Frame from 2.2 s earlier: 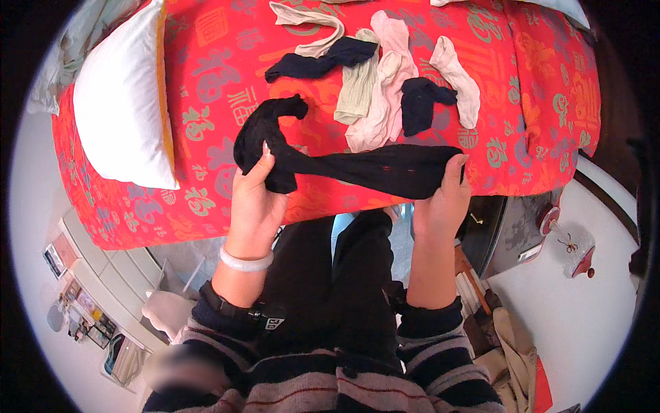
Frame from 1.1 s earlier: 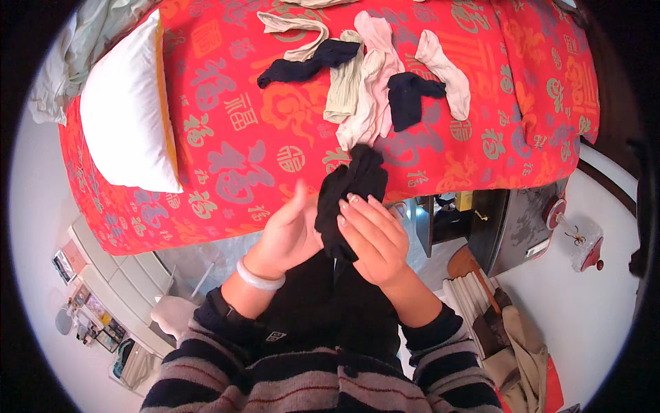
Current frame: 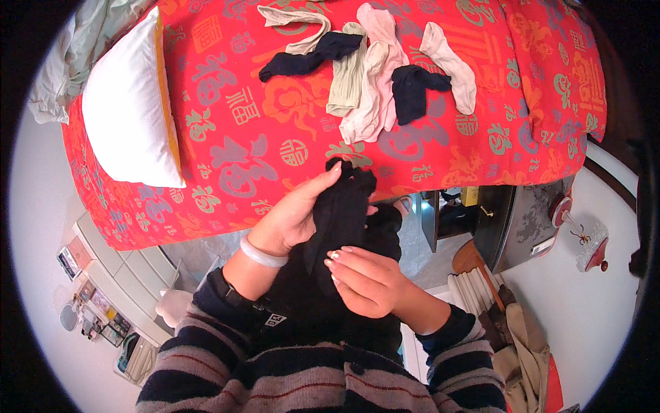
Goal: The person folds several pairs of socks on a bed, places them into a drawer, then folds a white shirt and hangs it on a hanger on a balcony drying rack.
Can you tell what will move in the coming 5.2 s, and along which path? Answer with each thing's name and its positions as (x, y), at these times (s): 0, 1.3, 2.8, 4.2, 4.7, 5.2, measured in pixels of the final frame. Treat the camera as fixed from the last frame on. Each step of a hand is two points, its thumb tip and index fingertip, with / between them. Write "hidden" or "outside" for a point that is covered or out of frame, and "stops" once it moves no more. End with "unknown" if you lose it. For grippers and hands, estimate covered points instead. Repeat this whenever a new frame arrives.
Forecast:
pair of black socks: (340, 212) (233, 145) stops
navy sock: (309, 58) (309, 58) (439, 227) (446, 266) (449, 264) (447, 271)
navy sock: (414, 89) (414, 89) (443, 205) (451, 268) (454, 267) (451, 271)
left hand: (341, 172)/(359, 171) (194, 125)/(163, 109) (436, 249)/(438, 243) (449, 272)/(451, 261) (455, 273)/(456, 257) (450, 276)/(454, 268)
right hand: (340, 275)/(344, 279) (361, 191)/(368, 177) (438, 215)/(459, 188) (454, 271)/(456, 269) stops

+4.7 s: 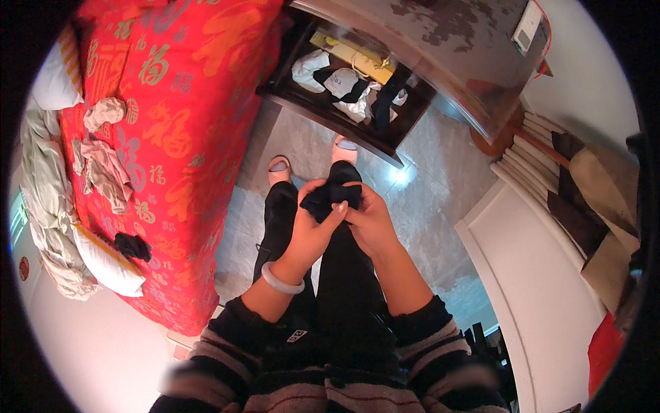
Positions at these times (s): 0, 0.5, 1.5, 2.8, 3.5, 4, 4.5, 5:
navy sock: (324, 200) (331, 210) (305, 191) hidden hidden hidden hidden hidden
navy sock: (343, 194) (348, 203) (313, 189) hidden hidden hidden hidden hidden
clear plastic sock wrapper with label: hidden hidden hidden (375, 103) (370, 135) (365, 140) (364, 106) (365, 104)
left hand: (341, 205)/(327, 182) (346, 214)/(335, 200) (325, 189)/(326, 180) (329, 136)/(329, 118) (369, 146)/(371, 145) (355, 157)/(352, 148) (343, 131)/(335, 114) (327, 130)/(332, 119)
right hand: (340, 199)/(339, 190) (350, 198)/(352, 194) (328, 205)/(328, 170) (376, 120)/(388, 107) (386, 137)/(383, 133) (394, 136)/(383, 134) (381, 120)/(390, 114) (368, 130)/(381, 120)

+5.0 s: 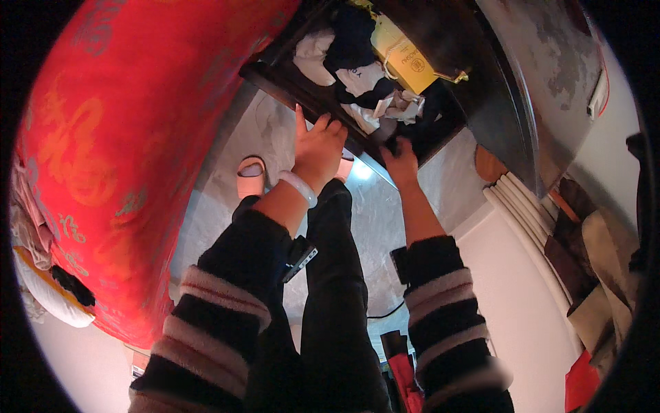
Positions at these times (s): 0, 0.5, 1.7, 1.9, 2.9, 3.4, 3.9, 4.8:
pale pink sock: hidden hidden hidden hidden hidden (27, 235) (27, 235) (33, 218)
clear plastic sock wrapper with label: (392, 116) (411, 124) (420, 119) (420, 119) (420, 119) (420, 119) hidden hidden
grey and black lettered socks: (361, 83) (361, 83) (366, 88) (365, 90) (390, 106) (390, 106) hidden hidden
left hand: (336, 142)/(344, 127) (337, 149)/(345, 128) (336, 143)/(343, 128) (334, 144)/(342, 129) (340, 148)/(343, 129) (294, 234)/(283, 204) (115, 288)/(125, 285) (53, 255)/(50, 243)
right hand: (381, 146)/(396, 134) (416, 136)/(417, 127) (378, 110)/(392, 88) (371, 104)/(382, 81) (343, 87)/(338, 65) (381, 181)/(388, 184) (92, 209)/(93, 193) (39, 105)/(52, 93)

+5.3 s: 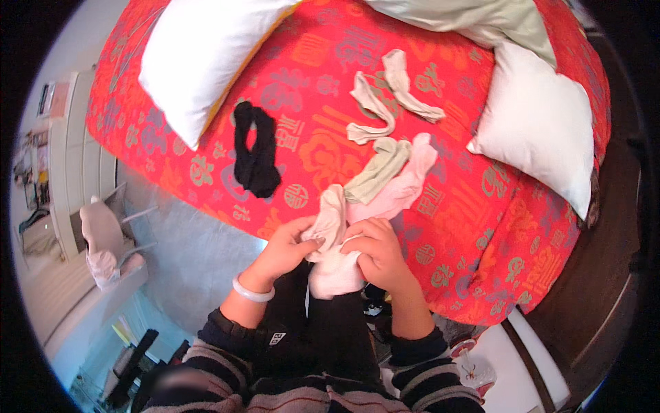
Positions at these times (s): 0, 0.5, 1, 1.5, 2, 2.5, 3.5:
pale pink sock: (338, 275) (334, 250) (301, 173) (302, 158) stops
pale pink sock: (329, 217) (325, 232) (293, 157) (281, 135) stops
beige sock: (377, 109) (377, 109) (381, 94) (361, 155) (355, 184) (351, 185) (350, 211)
beige sock: (404, 91) (404, 91) (397, 77) (389, 180) (358, 191) (355, 192) (353, 218)
left hand: (321, 239)/(329, 221) (327, 269)/(329, 237) (268, 167)/(264, 141) (362, 142)/(363, 137) (353, 143)/(364, 137) (333, 155)/(335, 139) (325, 171)/(342, 168)
right hand: (357, 250)/(349, 244) (339, 245)/(339, 233) (383, 103)/(405, 87) (355, 170)/(355, 148) (349, 222)/(353, 186) (366, 231)/(368, 205) (392, 222)/(401, 211)

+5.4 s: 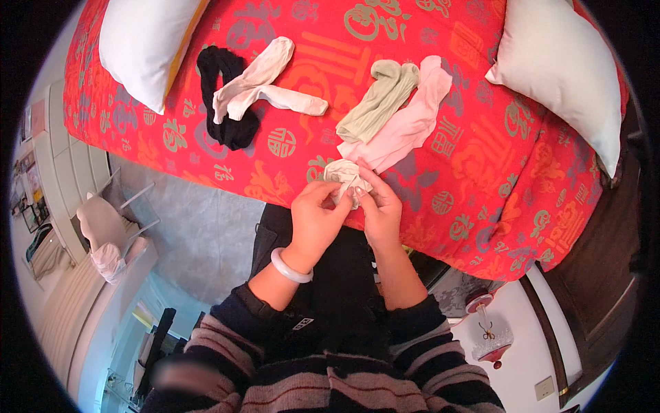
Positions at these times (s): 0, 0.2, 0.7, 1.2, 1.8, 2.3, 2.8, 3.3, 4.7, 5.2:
beige sock: (346, 180) (342, 184) (342, 192) (331, 232) (402, 273) hidden hidden hidden hidden hidden
beige sock: (346, 180) (342, 184) (342, 192) (331, 232) (402, 273) hidden hidden hidden hidden hidden
pair of light green socks: (378, 100) (378, 100) (378, 100) (378, 100) (376, 91) (362, 115) (359, 120) (341, 131) (323, 167) (307, 188)
left hand: (347, 196)/(340, 186) (333, 195)/(333, 191) (313, 189)/(325, 184) (339, 204)/(350, 197) (347, 119)/(350, 103) (320, 132)/(335, 132) (310, 130)/(316, 129) (280, 172)/(277, 164) (268, 205)/(276, 185) (287, 203)/(286, 177)
right hand: (355, 191)/(360, 165) (348, 201)/(351, 171) (361, 185)/(364, 175) (346, 233)/(336, 210) (399, 284)/(401, 280) (370, 231)/(373, 226) (357, 161)/(365, 159) (406, 195)/(398, 190) (304, 222)/(299, 209) (318, 191)/(316, 179)

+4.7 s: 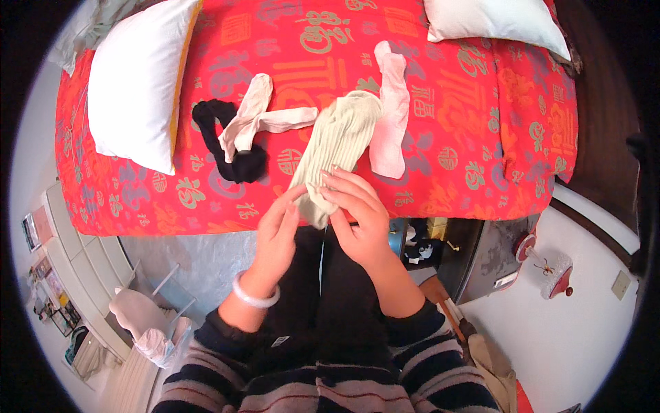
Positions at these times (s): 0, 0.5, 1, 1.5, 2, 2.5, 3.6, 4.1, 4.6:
pair of black socks: (225, 142) (225, 142) (225, 142) (225, 142) (225, 142) (225, 142) (225, 142) (225, 142) (256, 126)
pale pink sock: (278, 121) (278, 121) (278, 121) (278, 121) (278, 121) (278, 121) (270, 240) (165, 358) (130, 361)
pale pink sock: (247, 112) (247, 112) (247, 112) (247, 112) (247, 112) (247, 112) (263, 215) (150, 342) (124, 356)
pair of light green socks: (335, 153) (327, 190) (330, 221) (265, 303) (285, 268) (279, 138) (304, 281) (192, 384) (138, 379)
pair of pink socks: (391, 112) (391, 112) (391, 112) (391, 112) (391, 112) (388, 108) (309, 252) (205, 370) (145, 362)
left hand: (299, 210)/(300, 192) (314, 210)/(306, 189) (280, 235)/(288, 230) (252, 270)/(271, 270) (283, 253)/(288, 247) (278, 148)/(270, 139) (279, 272)/(286, 258) (176, 376)/(180, 361) (135, 374)/(135, 367)
right hand: (337, 208)/(328, 194) (338, 189)/(332, 182) (380, 182)/(377, 174) (277, 327)/(276, 313) (292, 321)/(286, 298) (378, 116)/(416, 86) (282, 250)/(274, 223) (205, 295)/(203, 290) (244, 127)/(256, 124)

